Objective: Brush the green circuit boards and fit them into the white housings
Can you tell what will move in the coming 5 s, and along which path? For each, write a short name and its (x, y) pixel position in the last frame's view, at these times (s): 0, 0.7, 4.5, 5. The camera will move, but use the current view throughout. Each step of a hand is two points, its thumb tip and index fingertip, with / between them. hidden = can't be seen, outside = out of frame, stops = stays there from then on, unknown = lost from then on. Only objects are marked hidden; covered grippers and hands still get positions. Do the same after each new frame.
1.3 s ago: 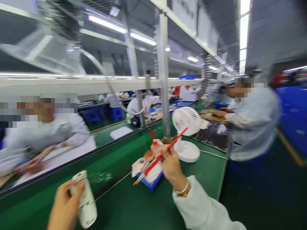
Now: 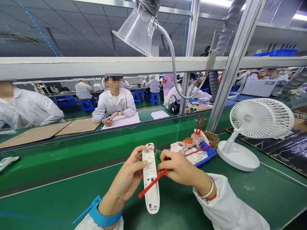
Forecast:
red-handled brush: (161, 175) (171, 169) (262, 149) (226, 166)
white plastic housing: (151, 179) (159, 174) (149, 165) (148, 183)
green circuit board: (158, 157) hidden (169, 170) (172, 177)
left hand: (150, 159)/(147, 147) (158, 163)/(151, 145) (153, 159)/(146, 146) (155, 161)/(150, 146)
right hand: (162, 169)/(157, 171) (163, 161)/(160, 161) (216, 140)/(228, 137) (221, 165)/(232, 163)

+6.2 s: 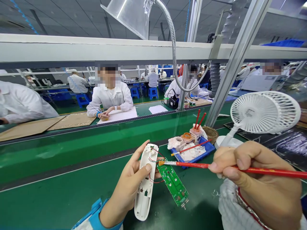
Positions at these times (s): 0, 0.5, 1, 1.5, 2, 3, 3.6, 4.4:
red-handled brush: (233, 169) (237, 167) (244, 138) (201, 150) (197, 154) stops
white plastic housing: (146, 181) (146, 181) (142, 179) (135, 175) (138, 174) (147, 155) (152, 157) (154, 168)
green circuit board: (173, 183) (173, 182) (170, 178) (160, 167) (165, 171) (160, 170) (163, 168) (162, 163)
left hand: (153, 163)/(147, 142) (152, 163)/(147, 142) (149, 160)/(145, 140) (141, 154)/(137, 136) (143, 159)/(134, 135) (142, 165)/(158, 150) (149, 169)/(162, 158) (157, 158)/(150, 142)
right hand: (222, 166)/(242, 170) (226, 163)/(247, 169) (219, 132)/(230, 133) (196, 145)/(203, 148) (179, 153)/(176, 160) (157, 179)/(155, 157) (160, 164)/(158, 155) (158, 162)/(161, 151)

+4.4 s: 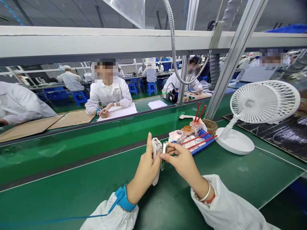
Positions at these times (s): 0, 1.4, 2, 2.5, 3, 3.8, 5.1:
green circuit board: (164, 155) (163, 155) (156, 150) (156, 153) (155, 154) (159, 152) (163, 152)
left hand: (159, 151)/(152, 136) (161, 149)/(163, 139) (163, 150)/(163, 147) (160, 150)/(163, 150) (159, 150)/(162, 151) (156, 146)/(160, 139) (162, 149)/(164, 141)
right hand: (160, 154)/(163, 144) (161, 157)/(163, 145) (161, 160)/(156, 150) (157, 159)/(156, 154) (155, 159)/(155, 158) (162, 159)/(162, 147) (166, 158)/(166, 150)

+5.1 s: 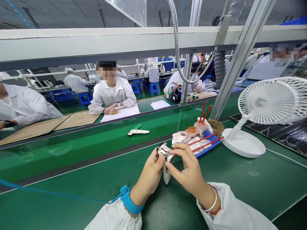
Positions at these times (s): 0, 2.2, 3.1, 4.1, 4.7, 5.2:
red-handled brush: (205, 145) (205, 145) (205, 145) (205, 148) (205, 149) (242, 138)
white plastic housing: (165, 162) (128, 130) (38, 160) stops
green circuit board: (168, 157) (128, 129) (41, 157) stops
white plastic housing: (139, 132) (139, 132) hidden hidden (139, 150) (147, 154)
green circuit board: (136, 127) (136, 127) hidden hidden (157, 141) (164, 148)
left hand: (165, 153)/(167, 143) (134, 126)/(132, 126) unknown
right hand: (170, 161)/(170, 153) (155, 178)/(151, 168) (159, 169)/(155, 174) (204, 141)/(209, 151) (210, 144)/(212, 150) (232, 136)/(232, 137)

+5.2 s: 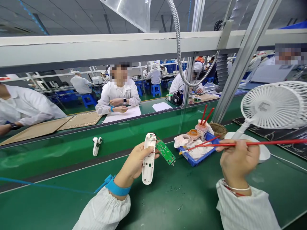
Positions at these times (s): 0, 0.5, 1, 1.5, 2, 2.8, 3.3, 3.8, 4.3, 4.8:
red-handled brush: (245, 144) (225, 153) (233, 160) (237, 158) (231, 163) (213, 145) (206, 148) stops
white plastic housing: (149, 158) (154, 162) (155, 161) (151, 157) (153, 159) (148, 155) (150, 156) (161, 158) (164, 152) (169, 156)
green circuit board: (166, 153) (171, 161) (172, 161) (169, 156) (171, 161) (166, 154) (170, 160) (180, 169) (173, 165) (175, 166)
left hand: (157, 146)/(157, 144) (164, 150)/(164, 150) (164, 150)/(164, 150) (159, 146)/(158, 146) (161, 150)/(162, 148) (155, 145)/(155, 143) (158, 148)/(159, 145) (167, 154)/(166, 143) (163, 161)/(174, 155) (168, 163)/(177, 162)
right hand: (235, 140)/(234, 142) (214, 152)/(218, 151) (215, 158)/(221, 156) (224, 156)/(232, 155) (215, 161)/(221, 160) (214, 138)/(218, 140) (201, 141)/(206, 148) (179, 166)/(173, 159) (172, 171)/(171, 159) (173, 163)/(174, 158)

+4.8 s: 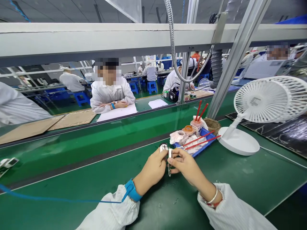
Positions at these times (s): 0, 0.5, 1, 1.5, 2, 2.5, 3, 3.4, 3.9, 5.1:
white plastic housing: (164, 152) (161, 167) (165, 165) (168, 166) (167, 164) (169, 167) (164, 169) stops
green circuit board: (170, 162) (170, 161) (170, 160) (170, 161) (168, 158) (168, 160) (164, 162) (163, 162) (162, 163) (161, 158)
left hand: (163, 159)/(172, 158) (167, 157)/(173, 158) (166, 151)/(164, 142) (168, 153)/(169, 146) (168, 152)/(168, 145) (166, 151)/(170, 147) (168, 151)/(169, 151) (166, 151)/(168, 149) (166, 151)/(166, 150) (165, 151)/(164, 151)
right hand: (168, 159)/(169, 154) (167, 159)/(170, 155) (168, 159)/(170, 148) (168, 159)/(170, 149) (167, 156)/(169, 148) (166, 158)/(168, 149) (165, 163)/(164, 153) (167, 162)/(165, 149) (165, 162)/(162, 153) (160, 162)/(165, 149)

